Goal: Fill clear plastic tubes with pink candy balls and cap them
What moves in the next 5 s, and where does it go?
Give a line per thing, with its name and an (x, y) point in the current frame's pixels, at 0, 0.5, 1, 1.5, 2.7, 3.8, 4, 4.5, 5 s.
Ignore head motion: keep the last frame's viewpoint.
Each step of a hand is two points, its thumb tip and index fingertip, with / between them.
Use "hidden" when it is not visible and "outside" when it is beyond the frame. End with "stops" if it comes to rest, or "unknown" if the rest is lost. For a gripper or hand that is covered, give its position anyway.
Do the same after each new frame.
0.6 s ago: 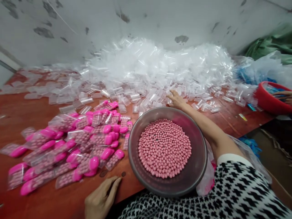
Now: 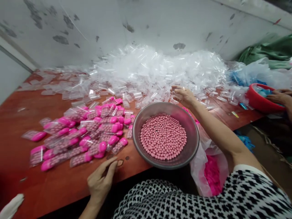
clear plastic tube: hidden (169, 113) (166, 122) (157, 130) (166, 134) stops
pink flip-top cap: hidden hidden hidden hidden hidden (168, 126) (168, 129) (173, 138) (171, 140)
left hand: (118, 161)/(119, 157) (164, 122)/(160, 114) (165, 125)/(163, 125) (155, 121)/(154, 117) (169, 135)/(164, 127) (167, 137)/(168, 130) (167, 138)/(169, 132) (165, 136)/(166, 137) (164, 136)/(168, 134)
right hand: (173, 89)/(172, 87) (177, 103)/(158, 111) (167, 127)/(163, 117) (161, 145)/(156, 143) (202, 115)/(199, 113) (169, 132)/(165, 125) (172, 135)/(172, 126) (173, 142)/(166, 134) (172, 143)/(167, 136)

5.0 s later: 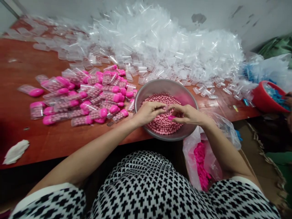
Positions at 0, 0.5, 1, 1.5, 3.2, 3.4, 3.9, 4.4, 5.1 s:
clear plastic tube: (166, 110) (168, 108) (160, 110) (161, 104) (147, 99) (92, 83) hidden hidden hidden
pink flip-top cap: (171, 117) (174, 106) (165, 111) (168, 99) (151, 95) (103, 80) hidden hidden hidden
left hand: (166, 111)/(169, 111) (167, 110)/(171, 108) (165, 110)/(168, 111) (163, 102)/(162, 97) (151, 94)/(156, 92) (95, 81)/(108, 80) (138, 95)/(141, 85) (155, 104)/(156, 100) (152, 103)/(158, 100)
right hand: (172, 119)/(167, 113) (175, 108)/(173, 98) (168, 114)/(161, 105) (173, 109)/(169, 93) (167, 93)/(154, 102) (164, 96)/(155, 104) (196, 91)/(192, 91) (191, 93)/(193, 93) (162, 118)/(160, 118)

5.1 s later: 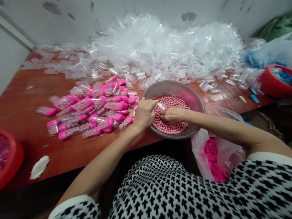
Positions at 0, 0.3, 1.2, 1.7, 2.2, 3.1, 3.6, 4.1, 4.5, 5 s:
pink flip-top cap: hidden hidden hidden hidden hidden (203, 83) (163, 102) (171, 97) (168, 105) (166, 111)
left hand: (153, 106)/(159, 102) (141, 111)/(151, 106) (169, 114)/(166, 108) (169, 115)/(166, 108) (168, 114)/(164, 108) (167, 107)/(164, 105) (158, 103)/(157, 99) (163, 107)/(163, 102) (167, 111)/(170, 105) (165, 113)/(169, 109)
right hand: (166, 119)/(165, 119) (164, 119)/(161, 116) (168, 115)/(167, 109) (168, 117)/(168, 112) (166, 117)/(167, 116) (199, 86)/(197, 87) (164, 104)/(165, 102) (170, 103)/(166, 95) (169, 108)/(165, 103) (170, 114)/(162, 107)

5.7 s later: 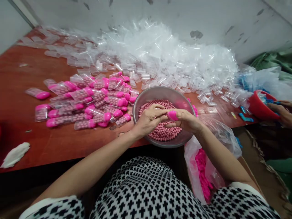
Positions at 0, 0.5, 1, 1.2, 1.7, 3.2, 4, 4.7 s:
clear plastic tube: hidden hidden (159, 109) (159, 109) (159, 109) (164, 119) stops
right hand: (175, 114)/(167, 114) (168, 110)/(162, 112) (195, 93)/(194, 93) (187, 93)/(185, 93) (181, 89)/(180, 86) (166, 126)/(161, 115) (164, 123)/(162, 111) (169, 124)/(167, 118)

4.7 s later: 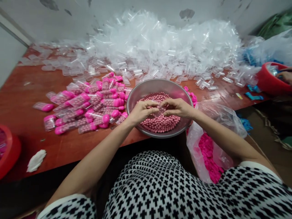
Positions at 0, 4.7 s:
clear plastic tube: (161, 109) (142, 106)
left hand: (162, 110)/(163, 107) (148, 106)/(149, 106)
right hand: (163, 115)/(161, 110) (149, 107)/(148, 103)

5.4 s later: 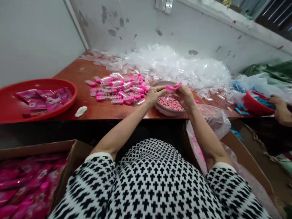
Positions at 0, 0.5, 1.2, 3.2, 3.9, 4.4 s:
pink flip-top cap: (172, 88) (171, 94) hidden hidden hidden hidden
clear plastic tube: hidden hidden (165, 96) (168, 89) (167, 95) (168, 92)
left hand: (169, 90)/(169, 88) (168, 94)/(169, 90) (147, 71)/(142, 65) unknown
right hand: (179, 86)/(176, 87) (171, 90)/(167, 92) (166, 90)/(167, 90) (168, 91)/(166, 90) (174, 96)/(173, 95) unknown

